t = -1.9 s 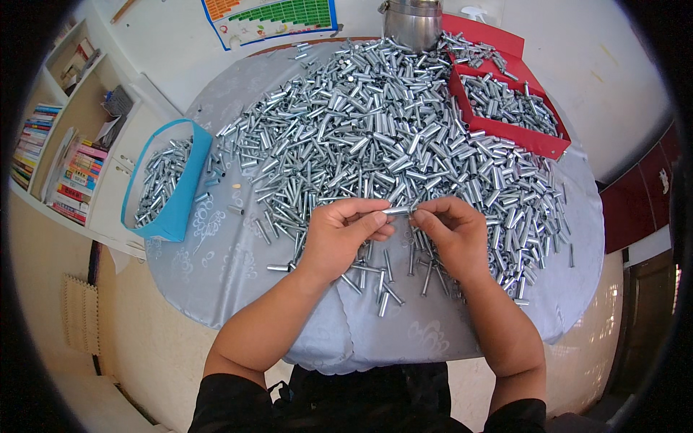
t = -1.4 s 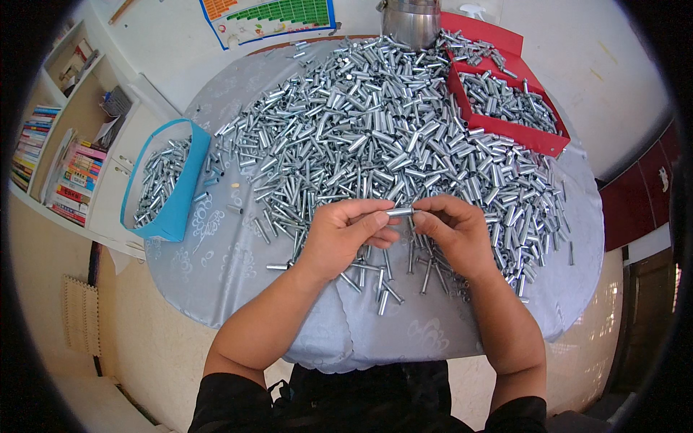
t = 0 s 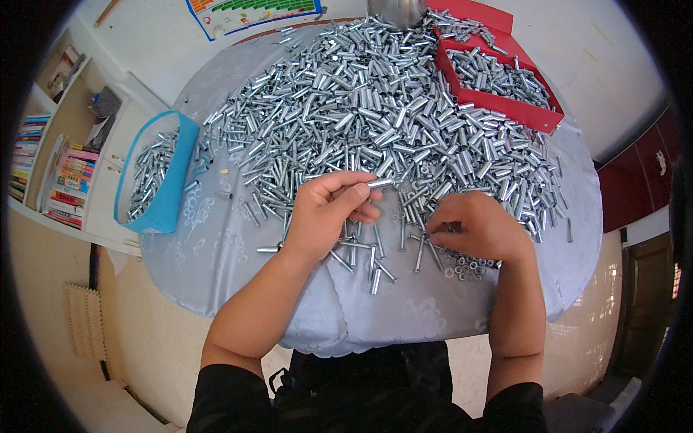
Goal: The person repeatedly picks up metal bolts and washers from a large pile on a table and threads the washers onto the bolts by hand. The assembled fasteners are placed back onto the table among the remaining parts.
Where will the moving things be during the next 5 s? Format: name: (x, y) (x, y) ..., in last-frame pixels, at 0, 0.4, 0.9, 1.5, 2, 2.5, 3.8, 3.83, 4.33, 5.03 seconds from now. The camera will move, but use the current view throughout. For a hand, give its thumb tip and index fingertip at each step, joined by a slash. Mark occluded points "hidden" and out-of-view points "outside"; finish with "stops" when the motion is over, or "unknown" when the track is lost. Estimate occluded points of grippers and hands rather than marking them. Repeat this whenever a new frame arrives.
silver sleeved expansion bolt: (379, 183) (372, 178) (383, 188) (391, 201) (408, 204) (408, 181) (418, 197) stops
small silver hex nut: hidden hidden hidden (439, 209) (447, 198) (447, 176) (437, 196) stops
left hand: (363, 186)/(373, 177) (354, 182)/(364, 173) (365, 190)/(375, 181) (376, 207)/(384, 195) (387, 210)/(396, 196) (392, 187)/(399, 175) (401, 202)/(409, 190) stops
right hand: (442, 239)/(437, 232) (426, 243)/(421, 235) (472, 238)/(476, 229) (449, 216)/(448, 208) (453, 205)/(454, 196) (446, 186)/(447, 169) (444, 193)/(442, 192) (442, 195)/(441, 194) (439, 204)/(438, 202) (437, 212)/(439, 205)

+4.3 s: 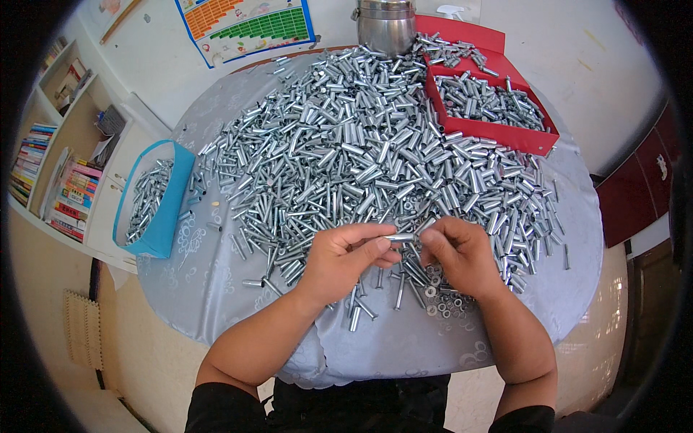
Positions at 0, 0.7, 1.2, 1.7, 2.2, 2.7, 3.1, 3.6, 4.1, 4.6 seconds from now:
silver sleeved expansion bolt: (401, 237) (400, 237) (400, 237) (400, 237) (402, 241) (407, 244) (405, 245) (462, 191) hidden hidden
right hand: (421, 241)/(421, 238) (419, 250)/(423, 242) (417, 248)/(422, 241) (415, 246)/(420, 237) (419, 251)/(418, 240) (423, 244)/(423, 247) (424, 241)/(420, 241) (476, 199)/(458, 196) (504, 185)/(480, 183) (482, 190)/(473, 190)

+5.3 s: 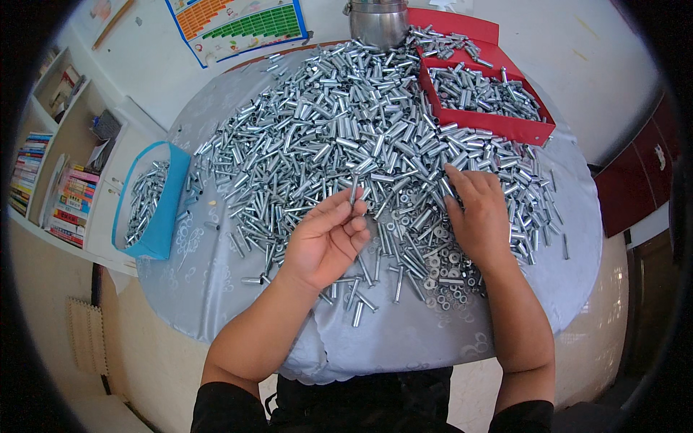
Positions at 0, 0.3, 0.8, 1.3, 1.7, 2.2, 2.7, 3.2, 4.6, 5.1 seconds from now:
thin silver bolt: (353, 193) (357, 205) (367, 221) (375, 219) (396, 224) (382, 213) (386, 211) (387, 215) (399, 228) (401, 230)
silver metal sleeve: hidden hidden (409, 227) (406, 228) (401, 224) (382, 213) (385, 211) (386, 215) (398, 228) (400, 230)
left hand: (340, 204)/(355, 189) (351, 212)/(358, 195) (353, 206)/(360, 191) (358, 211)/(361, 202) (381, 234)/(385, 216) (369, 221)/(373, 207) (368, 221)/(371, 209) (369, 221)/(372, 211) (383, 237)/(389, 223) (384, 238)/(390, 224)
right hand: (454, 200)/(453, 169) (454, 200)/(452, 175) (420, 238)/(419, 221) (416, 242)/(416, 227) (421, 236)/(418, 219) (438, 218)/(437, 212) (446, 257)/(445, 256) (427, 258)/(422, 249) (427, 234)/(426, 228) (426, 241)/(427, 228)

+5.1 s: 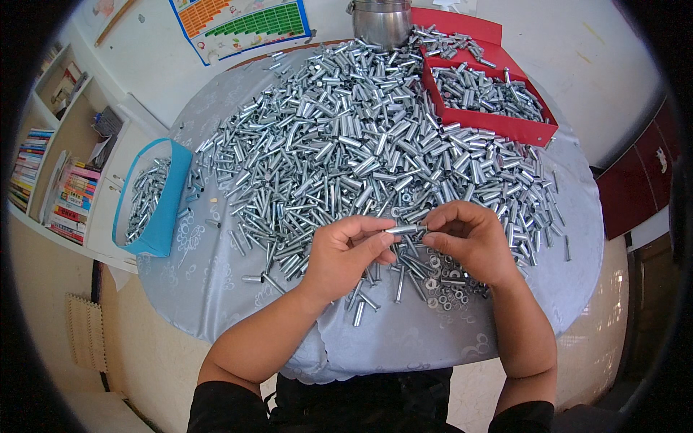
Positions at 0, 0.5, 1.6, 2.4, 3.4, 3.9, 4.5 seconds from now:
right hand: (428, 240)/(429, 228) (440, 244)/(440, 233) (437, 269)/(430, 264) (436, 235)/(433, 229) (430, 240)/(427, 229) (440, 256)/(453, 248) (435, 231)/(436, 226)

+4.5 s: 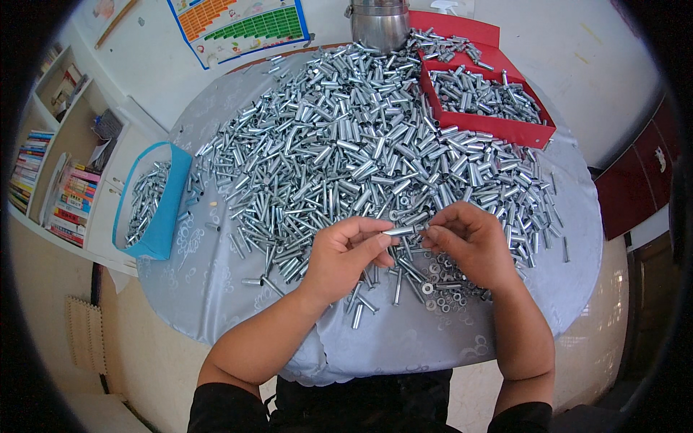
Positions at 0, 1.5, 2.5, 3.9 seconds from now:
right hand: (432, 233)/(434, 229) (422, 240)/(424, 230) (420, 240)/(422, 228) (422, 248)/(421, 235)

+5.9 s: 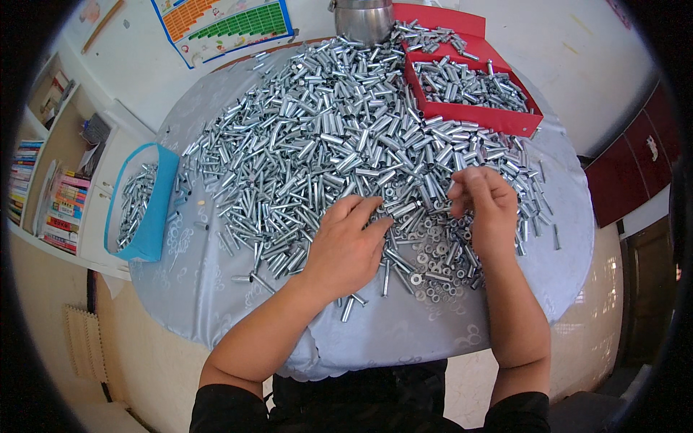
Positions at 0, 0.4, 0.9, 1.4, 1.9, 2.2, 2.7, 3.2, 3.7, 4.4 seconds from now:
silver expansion bolt with nut: hidden hidden hidden (432, 184) (406, 210) (401, 208) (399, 212) (390, 219) (392, 221) hidden
thin silver bolt: hidden hidden hidden hidden (361, 219) (347, 201) hidden hidden hidden hidden
left hand: (378, 240)/(390, 221) (385, 244)/(385, 228) (377, 229)/(373, 221) (367, 223)/(362, 218) (358, 218)/(356, 202) (350, 212)/(354, 184) (371, 229)/(370, 203) (370, 226)/(375, 214) (372, 232)/(376, 219) (351, 217)/(347, 192)
right hand: (468, 173)/(454, 180) (455, 179)/(453, 179) (430, 193)/(436, 178) (430, 199)/(435, 182) (426, 215)/(422, 203) (425, 214)/(420, 200) (423, 217)/(418, 204) (411, 226)/(413, 217) (410, 229)/(406, 219) (470, 164)/(460, 145)

